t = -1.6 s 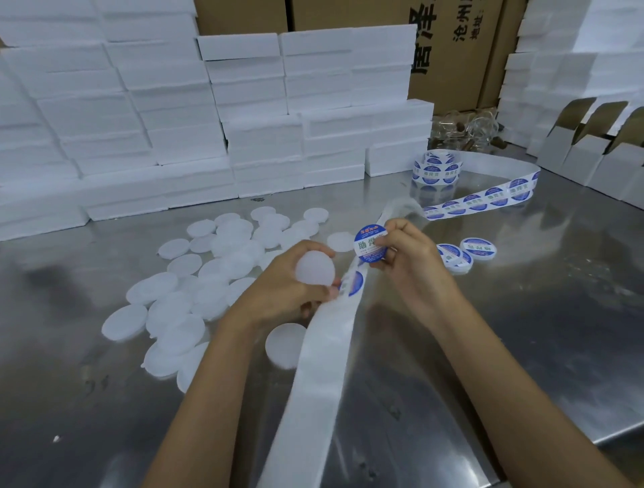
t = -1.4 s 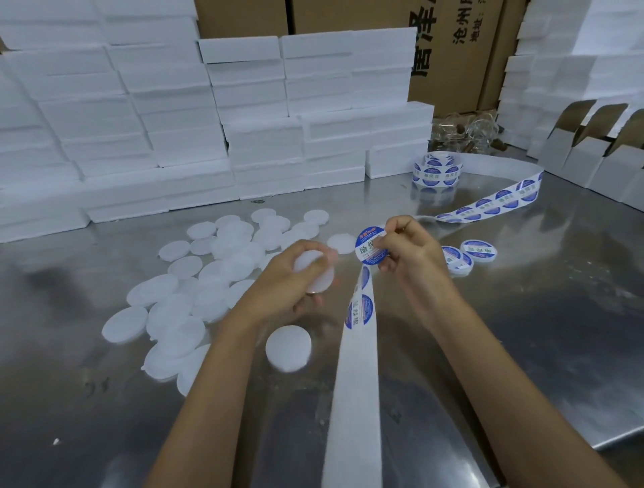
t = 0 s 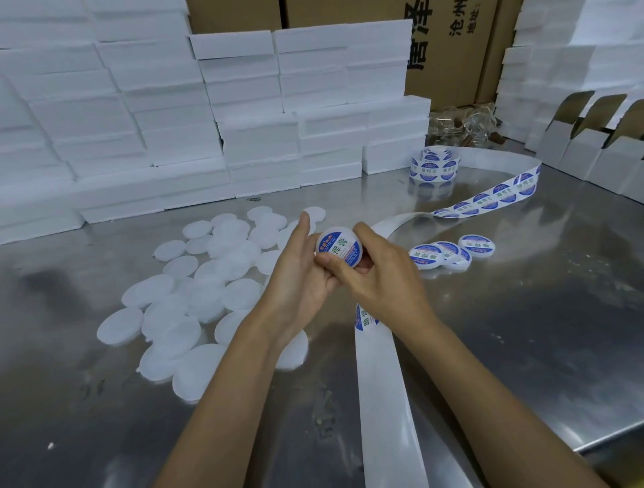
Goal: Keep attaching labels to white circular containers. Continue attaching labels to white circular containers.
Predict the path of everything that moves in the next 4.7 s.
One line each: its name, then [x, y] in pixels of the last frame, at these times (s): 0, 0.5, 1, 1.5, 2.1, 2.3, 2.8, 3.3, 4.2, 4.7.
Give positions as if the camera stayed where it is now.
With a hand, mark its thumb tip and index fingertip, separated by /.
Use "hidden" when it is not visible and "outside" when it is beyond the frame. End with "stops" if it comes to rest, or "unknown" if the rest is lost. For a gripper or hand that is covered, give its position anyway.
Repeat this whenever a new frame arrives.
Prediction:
long strip of blue labels unwinding from a roll: [370, 327] [370, 327] [370, 327] [370, 327] [370, 327] [370, 327] [370, 327] [370, 327] [332, 317] [326, 323]
white circular container: [338, 249] [348, 259] [334, 253] [338, 248] [429, 240] [418, 253] stops
white circular container: [339, 241] [339, 241] [339, 241] [339, 241] [339, 241] [339, 241] [331, 241] [307, 232] [312, 281] [307, 287]
round blue and white label: [338, 248] [348, 258] [335, 252] [338, 248] [429, 239] [418, 251] stops
round blue and white label: [364, 318] [364, 318] [364, 318] [364, 318] [364, 318] [364, 318] [364, 318] [364, 318] [338, 293] [333, 294]
left hand: [307, 214]/[352, 234] [349, 265]/[353, 229] [326, 231]/[328, 234] [346, 252]/[338, 222] [300, 247]/[305, 223] [293, 254]/[304, 235] [284, 262]/[299, 245] [294, 223]/[294, 217] [333, 261]/[334, 259] [332, 270]/[332, 265]
right hand: [321, 253]/[358, 259] [361, 227]/[364, 266] [321, 260]/[355, 269] [349, 235]/[376, 269] [442, 229]/[442, 259] [445, 237]/[450, 261] [336, 238]/[339, 234] [326, 225]/[320, 230] [342, 296]/[339, 277] [333, 294]/[336, 272]

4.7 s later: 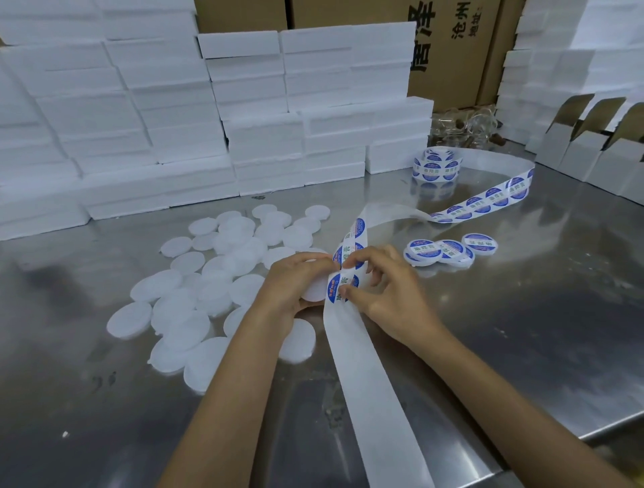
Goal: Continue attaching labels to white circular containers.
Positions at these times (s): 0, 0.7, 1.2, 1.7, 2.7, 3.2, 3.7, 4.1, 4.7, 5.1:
long strip of blue labels unwinding from a roll: [343, 310] [341, 310] [353, 300] stops
white circular container: [315, 282] [310, 279] [299, 253] [320, 246] [330, 243] [345, 244] [331, 238] [349, 232] [439, 242] [430, 250]
round blue and white label: [343, 287] [340, 286] [366, 234] [332, 243] [330, 242] [346, 242] [332, 236] [349, 231] [439, 240] [430, 249]
left hand: [339, 266]/[339, 261] [334, 262]/[329, 256] [281, 210]/[299, 227] [278, 213]/[324, 224] [295, 215]/[335, 222] [307, 213]/[348, 223] [322, 223]/[336, 216] [348, 245]/[346, 208] [277, 238]/[286, 220] [254, 245]/[265, 228]
right hand: [340, 289]/[344, 266] [343, 292]/[344, 283] [362, 239]/[374, 224] [324, 249]/[338, 230] [325, 240]/[353, 258] [327, 236]/[364, 258] [333, 236]/[350, 263] [361, 227]/[360, 254] [446, 233]/[452, 265] [345, 235]/[345, 242]

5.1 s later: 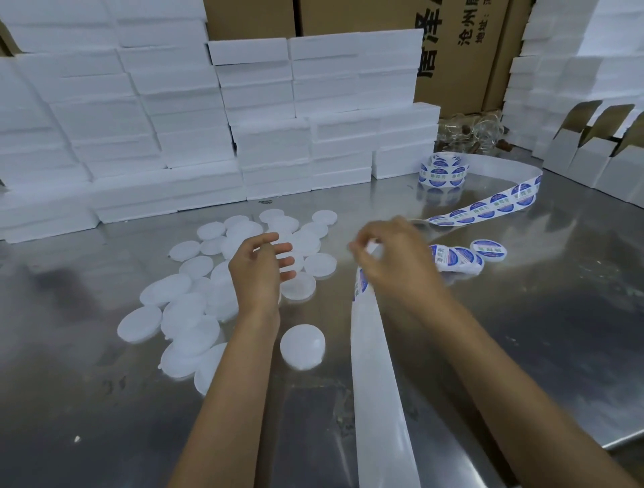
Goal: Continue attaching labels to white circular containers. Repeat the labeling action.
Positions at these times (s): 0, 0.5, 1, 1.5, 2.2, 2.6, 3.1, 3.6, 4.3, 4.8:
long strip of blue labels unwinding from a roll: [364, 305] [364, 305] [364, 305] [356, 300] [332, 312] [328, 306] [355, 306] stops
white circular container: [320, 265] [309, 238] [308, 250] [317, 267] [303, 269] [302, 270] [326, 252] [354, 257] [356, 249] [362, 254]
round blue and white label: [360, 285] [360, 285] [360, 285] [349, 281] [335, 289] [332, 275] [362, 250] [357, 255] [356, 248] [363, 252]
left hand: [264, 250]/[275, 233] [276, 244]/[285, 231] [310, 237]/[318, 220] [334, 250]/[328, 241] [335, 268]/[320, 252] [326, 279]/[314, 261] [282, 213]/[329, 229] [317, 216]/[362, 237] [318, 214]/[358, 230] [328, 221]/[364, 233]
right hand: [354, 241]/[355, 247] [326, 246]/[320, 249] [351, 248]/[349, 245] [348, 275]/[349, 248] [338, 276]/[336, 270] [337, 274]/[340, 272] [353, 253]/[373, 238] [350, 261]/[368, 242] [341, 250]/[370, 265] [350, 246]/[378, 268]

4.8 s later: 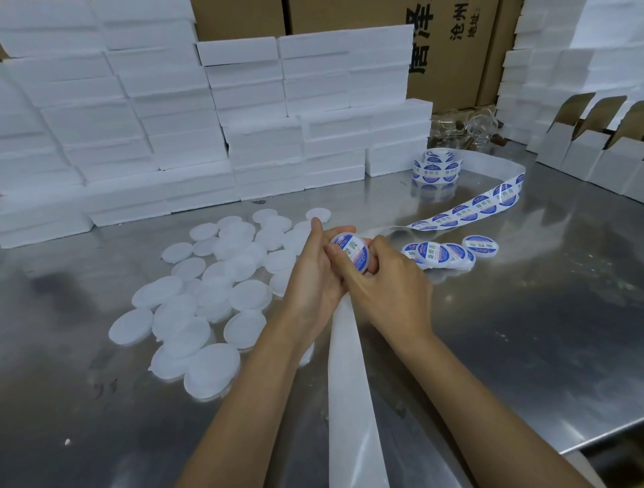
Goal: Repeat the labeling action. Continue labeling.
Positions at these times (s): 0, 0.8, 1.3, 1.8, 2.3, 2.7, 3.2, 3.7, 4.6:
long strip of blue labels unwinding from a roll: [342, 307] [342, 307] [342, 307] [342, 307] [342, 307] [342, 307] [336, 293] [334, 299] [312, 311]
white circular container: [348, 254] [331, 250] [389, 236] [435, 250] stops
white circular container: [289, 286] [289, 286] [289, 286] [289, 286] [283, 283] [291, 243] [290, 250] [297, 275] [289, 280]
round blue and white label: [349, 252] [332, 249] [389, 235] [435, 249] stops
round blue and white label: hidden hidden [340, 275] [340, 275] [340, 275] [340, 275] [339, 274] [328, 275] [315, 290]
left hand: [315, 221]/[353, 233] [322, 235]/[338, 231] [326, 264]/[324, 218] [260, 255]/[270, 243] [237, 255]/[247, 242] [261, 228]/[268, 222] [293, 243]/[297, 222] [316, 252]/[316, 254] [317, 267]/[308, 260]
right hand: [336, 246]/[367, 267] [340, 248]/[348, 272] [405, 228]/[405, 257] [446, 237]/[450, 262] [293, 284]/[286, 285] [314, 244]/[311, 245] [333, 270]/[342, 242] [329, 269]/[332, 245] [317, 283]/[316, 272]

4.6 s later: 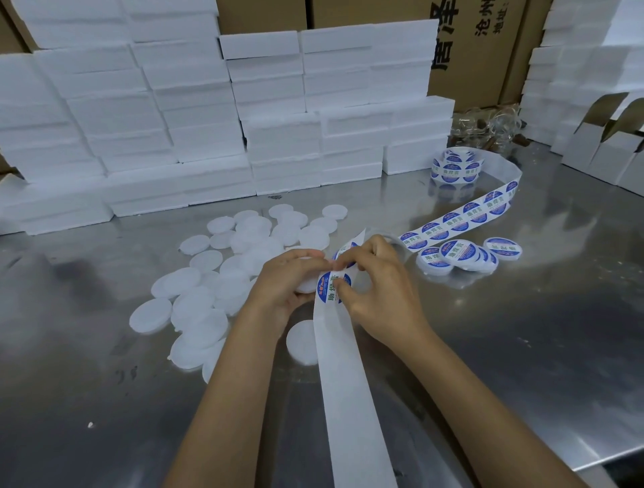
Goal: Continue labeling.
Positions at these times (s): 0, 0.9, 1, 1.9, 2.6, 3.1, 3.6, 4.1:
long strip of blue labels unwinding from a roll: [332, 308] [363, 306] stops
white circular container: [308, 276] [319, 283] [313, 266] [351, 253] [355, 247] [355, 247] [371, 248] [360, 236]
round blue and white label: [333, 287] [367, 248] [363, 247] [353, 252] [356, 246] [355, 246] [371, 247] [359, 235]
left hand: [336, 264]/[326, 256] [343, 289]/[336, 268] [324, 233]/[320, 243] [325, 207]/[361, 229] [320, 207]/[364, 223] [329, 210]/[366, 222] [366, 237]/[387, 224] [351, 229]/[353, 216]
right hand: [335, 280]/[335, 269] [369, 248]/[381, 238] [367, 250]/[378, 239] [350, 257]/[367, 241] [339, 248]/[382, 263] [369, 234]/[377, 270] [393, 225]/[388, 276] [371, 226]/[385, 267]

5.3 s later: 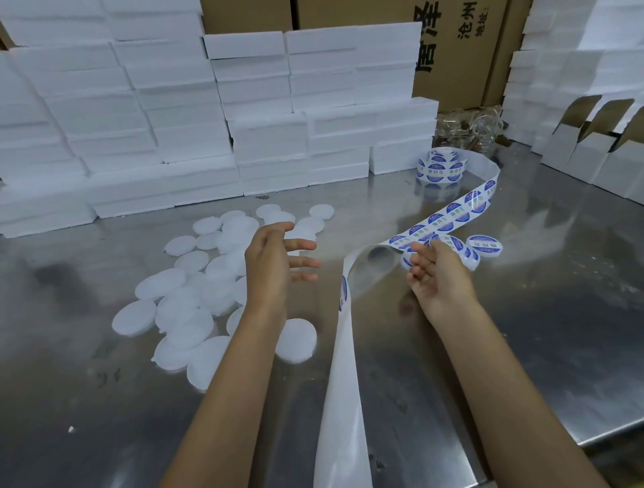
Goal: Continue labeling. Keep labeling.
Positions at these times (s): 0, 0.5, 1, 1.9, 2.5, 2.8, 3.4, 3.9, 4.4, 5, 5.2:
long strip of blue labels unwinding from a roll: [345, 302] [345, 302] [345, 302] [334, 302] [316, 309] [324, 310] [331, 304] stops
white circular container: [296, 340] [292, 341] [292, 242] [291, 271] [284, 269] [288, 269] [289, 254] [333, 245] [340, 249] [338, 245] [345, 244]
round blue and white label: [343, 293] [343, 293] [343, 293] [327, 281] [318, 288] [321, 284] [338, 253] [340, 246] [343, 247] [338, 244] [345, 243]
left hand: [281, 234]/[294, 224] [253, 236]/[261, 229] [304, 236]/[314, 222] [319, 262]/[315, 265] [306, 265]/[305, 271] [307, 274]/[310, 276] [280, 236]/[304, 239] [318, 224]/[348, 220] [324, 227]/[351, 229] [326, 224]/[354, 223] [327, 218]/[362, 222]
right hand: [427, 241]/[409, 245] [287, 352]/[291, 319] [292, 257]/[298, 230] [332, 272]/[330, 253] [323, 288]/[316, 275] [320, 282]/[320, 276] [336, 253]/[348, 239] [332, 247]/[347, 230] [334, 248]/[348, 233] [359, 232]/[369, 259] [331, 240]/[366, 264]

